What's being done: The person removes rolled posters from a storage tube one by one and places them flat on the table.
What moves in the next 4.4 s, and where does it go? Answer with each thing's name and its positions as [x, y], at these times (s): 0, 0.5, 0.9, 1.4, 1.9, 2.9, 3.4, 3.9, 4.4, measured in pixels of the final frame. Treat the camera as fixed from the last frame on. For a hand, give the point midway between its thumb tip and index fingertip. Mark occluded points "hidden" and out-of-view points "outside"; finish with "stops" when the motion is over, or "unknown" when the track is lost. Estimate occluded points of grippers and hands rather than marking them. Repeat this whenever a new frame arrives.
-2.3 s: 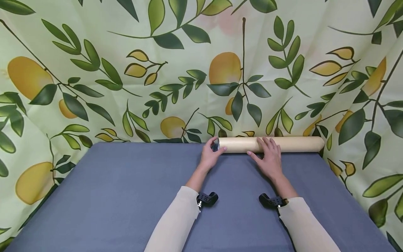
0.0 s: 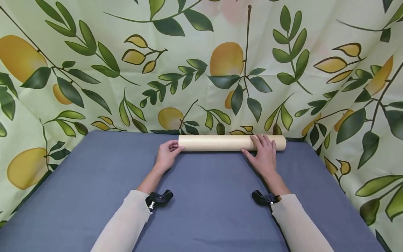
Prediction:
glossy group photo poster with white back: hidden hidden hidden hidden [171, 142] [163, 140] [160, 140] stops
left hand: [184, 146] [177, 145] [177, 144] [176, 144] [171, 143] [157, 141] [148, 138] [166, 138] [166, 141]
right hand: [250, 144] [243, 143] [229, 142] stops

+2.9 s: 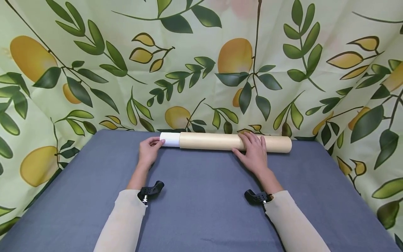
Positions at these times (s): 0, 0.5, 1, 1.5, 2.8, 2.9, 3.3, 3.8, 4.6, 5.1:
glossy group photo poster with white back: [170, 139] [166, 139] [167, 140] [166, 140] [164, 140] [164, 140] [159, 140] [157, 140] [157, 140] [152, 141]
left hand: [164, 140] [155, 137] [173, 137] [173, 140] [178, 140] [177, 141] [168, 141] [163, 141] [175, 141] [164, 142]

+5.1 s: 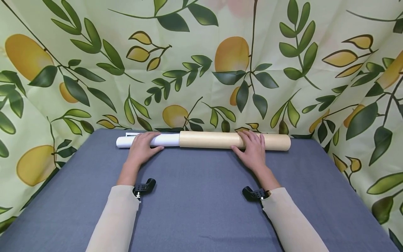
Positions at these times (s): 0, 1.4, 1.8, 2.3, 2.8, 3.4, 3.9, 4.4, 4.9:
tan cardboard tube: [235, 141] [234, 141] [235, 141] [237, 140] [233, 138] [223, 135] [222, 137] [220, 141] [221, 145]
glossy group photo poster with white back: [150, 140] [147, 141] [137, 141] [136, 139] [144, 130] [165, 119] [165, 116] [182, 126] [186, 129]
left hand: [162, 140] [165, 141] [153, 140] [151, 135] [156, 124] [168, 115] [162, 108] [180, 115] [182, 115]
right hand: [237, 140] [237, 140] [237, 140] [239, 140] [234, 139] [225, 134] [224, 135] [230, 135] [215, 143]

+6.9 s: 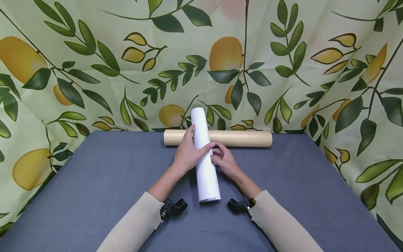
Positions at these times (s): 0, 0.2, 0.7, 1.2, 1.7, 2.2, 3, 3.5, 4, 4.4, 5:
glossy group photo poster with white back: [204, 154] [205, 154] [203, 155] [204, 154] [207, 153] [212, 155] [215, 147] [219, 152] [215, 156] [207, 169] [208, 157]
left hand: [204, 134] [199, 134] [185, 133] [188, 132] [189, 132] [188, 131] [184, 131] [194, 133] [215, 143] [211, 140] [196, 131]
right hand: [211, 149] [214, 148] [218, 147] [215, 148] [220, 143] [240, 134] [247, 133] [247, 133] [234, 132] [219, 145] [242, 133]

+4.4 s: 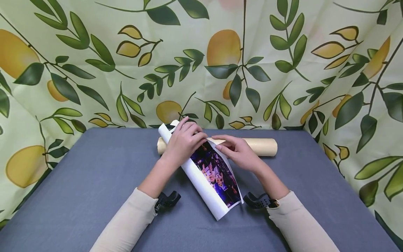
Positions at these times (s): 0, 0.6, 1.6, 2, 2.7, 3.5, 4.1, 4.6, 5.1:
glossy group photo poster with white back: [205, 167] [205, 154] [212, 131] [214, 125] [215, 129] [215, 138] [212, 138] [212, 139] [210, 143]
left hand: [208, 137] [193, 128] [178, 119] [181, 121] [185, 117] [196, 134] [194, 130] [193, 132] [189, 134]
right hand: [217, 142] [240, 130] [249, 124] [235, 133] [244, 129] [244, 128] [238, 136] stops

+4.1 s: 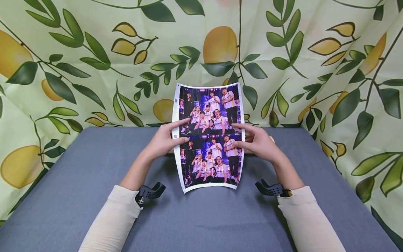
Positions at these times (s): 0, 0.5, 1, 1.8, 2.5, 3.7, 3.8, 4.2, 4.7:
glossy group photo poster with white back: [209, 136] [209, 137] [207, 141] [205, 148] [205, 148] [206, 149] [205, 150] [206, 147] [207, 146]
left hand: [190, 128] [189, 131] [186, 133] [180, 137] [186, 175] [185, 177] [185, 176] [182, 171] [183, 171]
right hand: [235, 134] [237, 136] [236, 136] [235, 165] [236, 173] [234, 179] [233, 178] [234, 176] [236, 173]

